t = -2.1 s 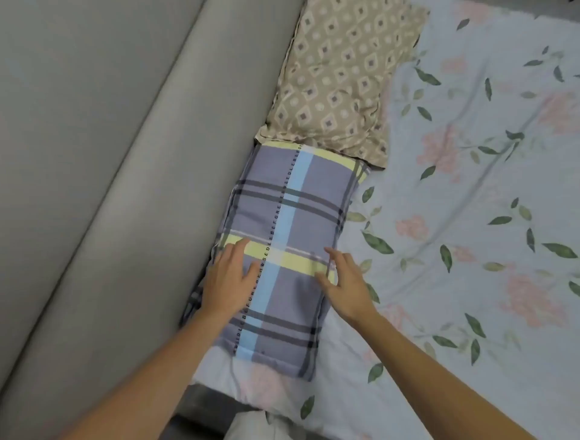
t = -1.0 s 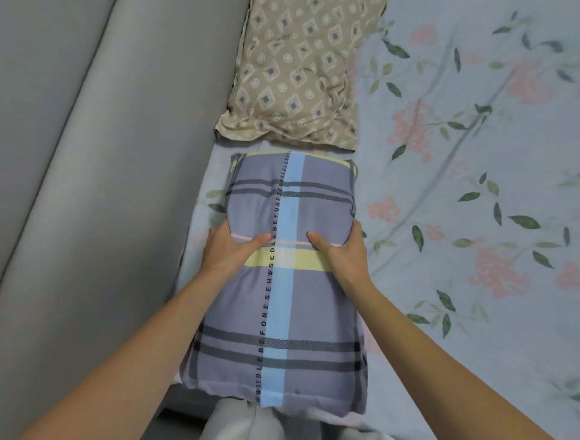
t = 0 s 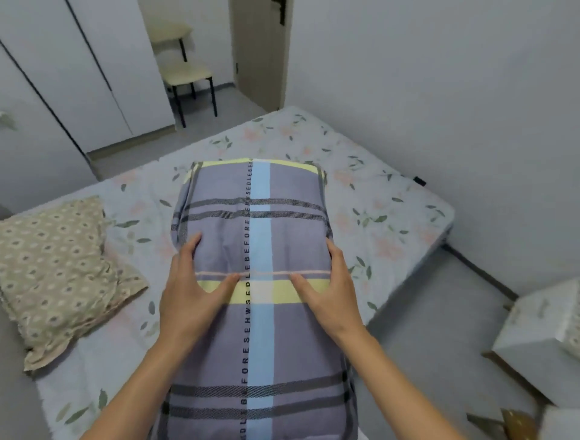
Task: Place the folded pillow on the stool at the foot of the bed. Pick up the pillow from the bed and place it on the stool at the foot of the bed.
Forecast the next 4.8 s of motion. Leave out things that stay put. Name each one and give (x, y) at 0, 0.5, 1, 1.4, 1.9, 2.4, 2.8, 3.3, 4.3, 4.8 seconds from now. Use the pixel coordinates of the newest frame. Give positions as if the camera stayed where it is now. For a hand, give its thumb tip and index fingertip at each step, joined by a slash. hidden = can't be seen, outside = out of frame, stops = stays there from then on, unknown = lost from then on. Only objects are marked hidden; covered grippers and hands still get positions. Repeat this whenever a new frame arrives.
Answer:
purple plaid pillow: (256, 295) (510, 345) outside outside outside outside outside outside hidden hidden
left hand: (239, 273)/(200, 234) (472, 311)/(457, 261) outside outside outside outside outside outside (571, 269)/(548, 245) (443, 390)/(410, 366)
right hand: (292, 272)/(323, 237) (536, 351)/outside outside outside outside outside outside outside outside (456, 325)/(434, 305)

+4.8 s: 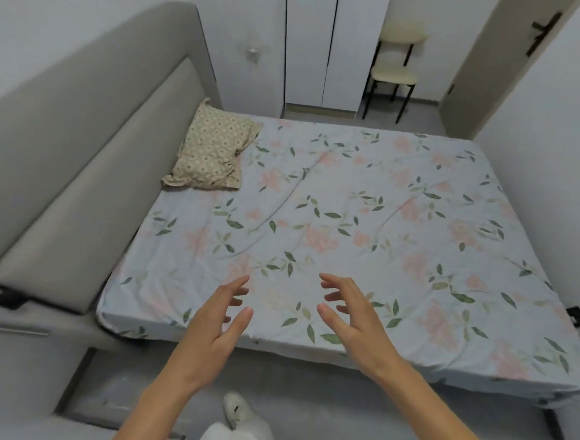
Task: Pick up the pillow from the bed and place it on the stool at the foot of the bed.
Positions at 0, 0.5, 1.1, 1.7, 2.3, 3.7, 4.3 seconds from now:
beige diamond-patterned pillow: (212, 150) (212, 150) (212, 150) (212, 150) (210, 150) (201, 200) (198, 230)
left hand: (249, 307)/(250, 278) (147, 228)/(155, 216) (174, 187)/(173, 181) (197, 182)/(192, 171) (192, 174)/(197, 165) (189, 208)/(172, 209) (181, 225)/(165, 229)
right hand: (319, 302)/(320, 276) (205, 240)/(210, 221) (202, 182)/(205, 175) (206, 185)/(215, 175) (212, 177)/(213, 173) (199, 209)/(222, 202) (203, 221)/(229, 218)

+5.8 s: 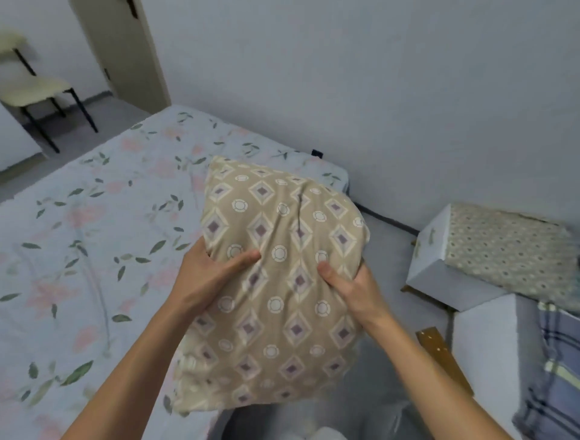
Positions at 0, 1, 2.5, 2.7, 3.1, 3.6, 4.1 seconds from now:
beige diamond-patterned pillow: (275, 286) (513, 259) outside outside outside outside outside
left hand: (260, 254)/(242, 232) (531, 230)/(523, 216) outside outside outside outside outside
right hand: (316, 264)/(323, 249) (564, 271)/outside outside outside outside outside outside

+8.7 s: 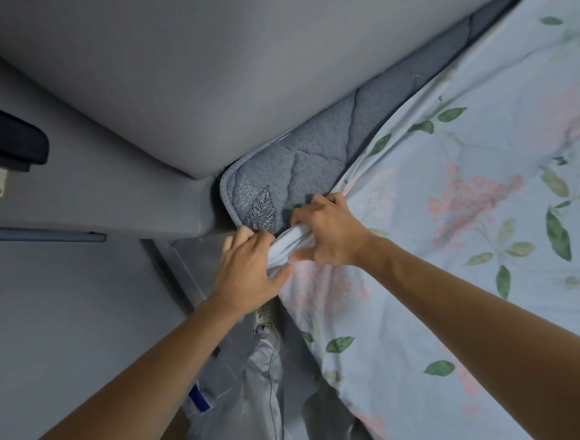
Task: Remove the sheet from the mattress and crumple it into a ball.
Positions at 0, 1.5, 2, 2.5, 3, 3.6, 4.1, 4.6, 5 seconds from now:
floral bed sheet: (462, 218) outside outside outside outside outside outside outside outside
left hand: (294, 269)/(270, 254) (357, 414)/(331, 365) (340, 412)/(326, 394) (365, 438)/(353, 420) outside outside outside outside outside
right hand: (289, 260)/(297, 230) (356, 394)/(360, 365) (365, 430)/(370, 382) (384, 437)/(394, 412) outside outside outside outside outside

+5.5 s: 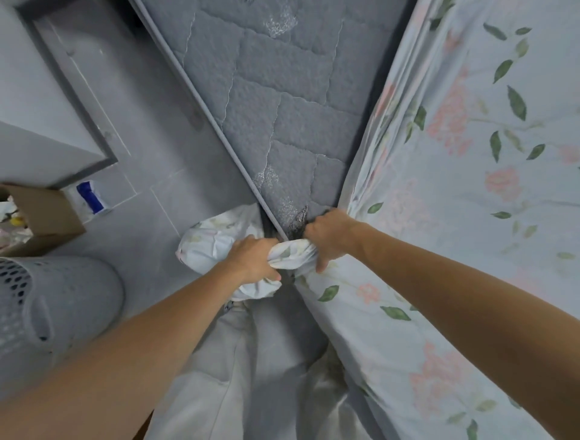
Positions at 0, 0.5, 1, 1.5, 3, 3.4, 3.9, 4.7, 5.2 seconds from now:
floral bed sheet: (462, 209) (527, 252) outside (539, 336) outside outside outside outside outside
left hand: (280, 278)/(277, 249) (325, 303)/(318, 287) (377, 358)/(358, 321) (349, 359)/(346, 342) (396, 438)/(398, 426) outside outside/(443, 439) outside outside
right hand: (317, 274)/(315, 241) (365, 310)/(362, 278) (416, 361)/(401, 318) (377, 370)/(366, 327) outside/(423, 401) outside outside outside outside

